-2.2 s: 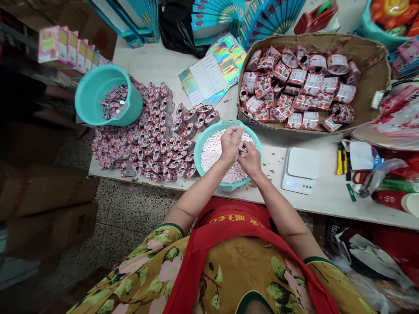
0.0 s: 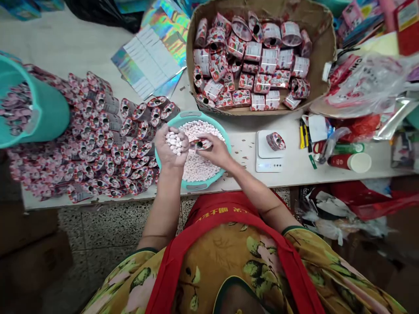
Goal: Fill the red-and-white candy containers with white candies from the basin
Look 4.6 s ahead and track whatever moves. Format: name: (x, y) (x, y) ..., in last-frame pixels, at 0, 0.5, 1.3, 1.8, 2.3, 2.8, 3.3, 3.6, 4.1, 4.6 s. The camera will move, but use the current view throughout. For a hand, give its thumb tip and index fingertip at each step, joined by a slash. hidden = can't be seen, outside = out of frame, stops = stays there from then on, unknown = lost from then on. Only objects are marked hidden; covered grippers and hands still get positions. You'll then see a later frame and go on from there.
red-and-white candy container: (202, 144) (199, 147) (201, 144) (205, 148) (214, 154) (207, 157) (205, 155) (231, 160) (288, 168) (299, 171)
left hand: (167, 122)/(175, 131) (176, 121)/(181, 135) (175, 115)/(183, 128) (182, 120)/(189, 129) (210, 148)/(206, 150) (177, 128)/(186, 144) (167, 121)/(179, 140) (193, 140)/(189, 145) (241, 134)/(237, 136) (279, 143)/(281, 144)
right hand: (198, 150)/(198, 138) (193, 154)/(193, 144) (195, 150)/(195, 141) (195, 153)/(199, 141) (210, 160)/(214, 149) (201, 162)/(201, 152) (196, 161)/(197, 150) (225, 167)/(229, 156) (284, 171)/(289, 164) (296, 171)/(299, 168)

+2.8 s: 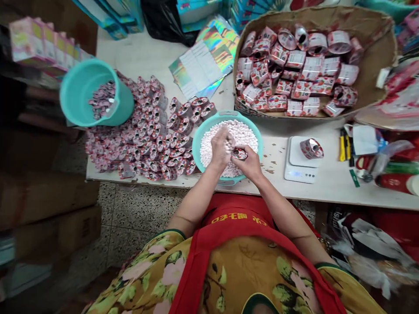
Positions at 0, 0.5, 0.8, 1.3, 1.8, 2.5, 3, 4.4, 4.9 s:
red-and-white candy container: (312, 149) (312, 149) (312, 149) (312, 149) (315, 154) (314, 150) (314, 150) (293, 155) (270, 158)
red-and-white candy container: (240, 154) (238, 152) (262, 160) (321, 178) (331, 184) (328, 188) (328, 189) (320, 149) (312, 147)
left hand: (222, 122)/(225, 138) (215, 115)/(220, 133) (225, 139)/(221, 143) (275, 136)/(272, 137) (314, 151)/(316, 153) unknown
right hand: (233, 158)/(234, 149) (230, 155)/(232, 146) (258, 165)/(261, 155) (321, 179)/(326, 174) (334, 183)/(336, 182) (329, 187)/(335, 186) (329, 188)/(334, 187) (304, 158)/(317, 147) (268, 163)/(270, 159)

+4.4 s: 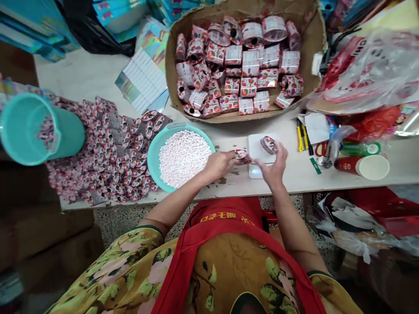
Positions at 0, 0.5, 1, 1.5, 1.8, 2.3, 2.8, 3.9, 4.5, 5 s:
red-and-white candy container: (240, 157) (215, 166) (198, 169) (188, 158) (132, 146) (142, 147) hidden hidden hidden hidden
red-and-white candy container: (269, 145) (262, 144) (262, 144) (262, 144) (262, 144) (262, 144) (265, 142) (213, 160) (263, 150) (263, 150)
left hand: (237, 161)/(236, 163) (206, 142)/(213, 157) (186, 149)/(194, 159) (177, 164)/(180, 162) (147, 154)/(150, 153) (154, 148)/(146, 149) (165, 145)/(164, 153) (181, 143)/(186, 151) (202, 153)/(199, 145) (186, 151)/(184, 154)
right hand: (251, 159)/(264, 145) (209, 173)/(217, 165) (191, 174)/(199, 167) (181, 168)/(190, 155) (176, 164)/(182, 146) (267, 170)/(279, 165) (259, 147)/(269, 144) (208, 169)/(217, 156) (260, 125)/(273, 113) (233, 89)/(238, 87)

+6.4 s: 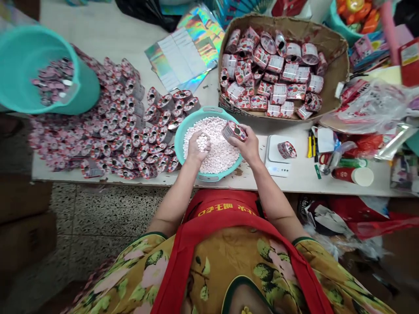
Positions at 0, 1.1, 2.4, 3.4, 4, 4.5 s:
red-and-white candy container: (234, 133) (219, 139) (230, 141) (303, 182) (309, 177) (308, 177)
left hand: (202, 130)/(203, 136) (208, 109)/(207, 122) (224, 109)/(224, 119) (291, 151)/(292, 151) (285, 148)/(287, 149) (291, 150)/(294, 152)
right hand: (230, 137)/(236, 125) (210, 144)/(212, 135) (219, 145)/(221, 138) (301, 181)/(302, 178) (308, 175)/(312, 173) (308, 174)/(310, 173)

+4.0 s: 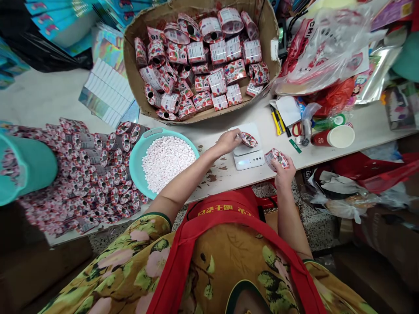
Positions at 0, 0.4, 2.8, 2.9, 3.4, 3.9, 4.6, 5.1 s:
red-and-white candy container: (277, 160) (276, 159) hidden (243, 139) stops
red-and-white candy container: hidden hidden (179, 100) (188, 123) (168, 164) stops
left hand: (238, 140)/(242, 139) (245, 139)/(251, 139) (182, 152)/(180, 151) (172, 153)/(173, 156) (126, 157)/(137, 160) (122, 152)/(138, 160) (125, 146)/(141, 155) (128, 139)/(141, 149)
right hand: (272, 160)/(280, 154) (272, 159)/(279, 153) (182, 106)/(190, 97) (186, 126)/(193, 115) (165, 171)/(165, 159) (162, 171)/(159, 163) stops

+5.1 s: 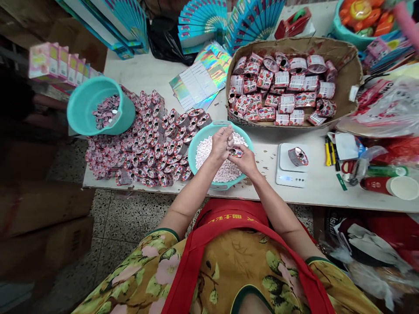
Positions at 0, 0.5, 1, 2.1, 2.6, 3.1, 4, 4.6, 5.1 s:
red-and-white candy container: (298, 157) (298, 157) (298, 157) (300, 155) (170, 96) (173, 104) hidden hidden hidden
red-and-white candy container: (236, 152) (244, 158) (279, 171) (321, 177) (300, 158) stops
red-and-white candy container: hidden hidden hidden hidden hidden hidden (263, 134) (229, 153) (229, 152)
left hand: (231, 120)/(230, 131) (228, 127)/(232, 144) (258, 133)/(256, 138) (294, 157)/(296, 159) (169, 99)/(168, 103) (184, 111)/(188, 116) unknown
right hand: (228, 156)/(230, 148) (238, 162)/(239, 153) (273, 174)/(276, 165) (316, 173)/(322, 172) (309, 160)/(321, 157) (255, 107)/(252, 99) (259, 135)/(264, 128) (223, 158)/(223, 149) (223, 157)/(225, 149)

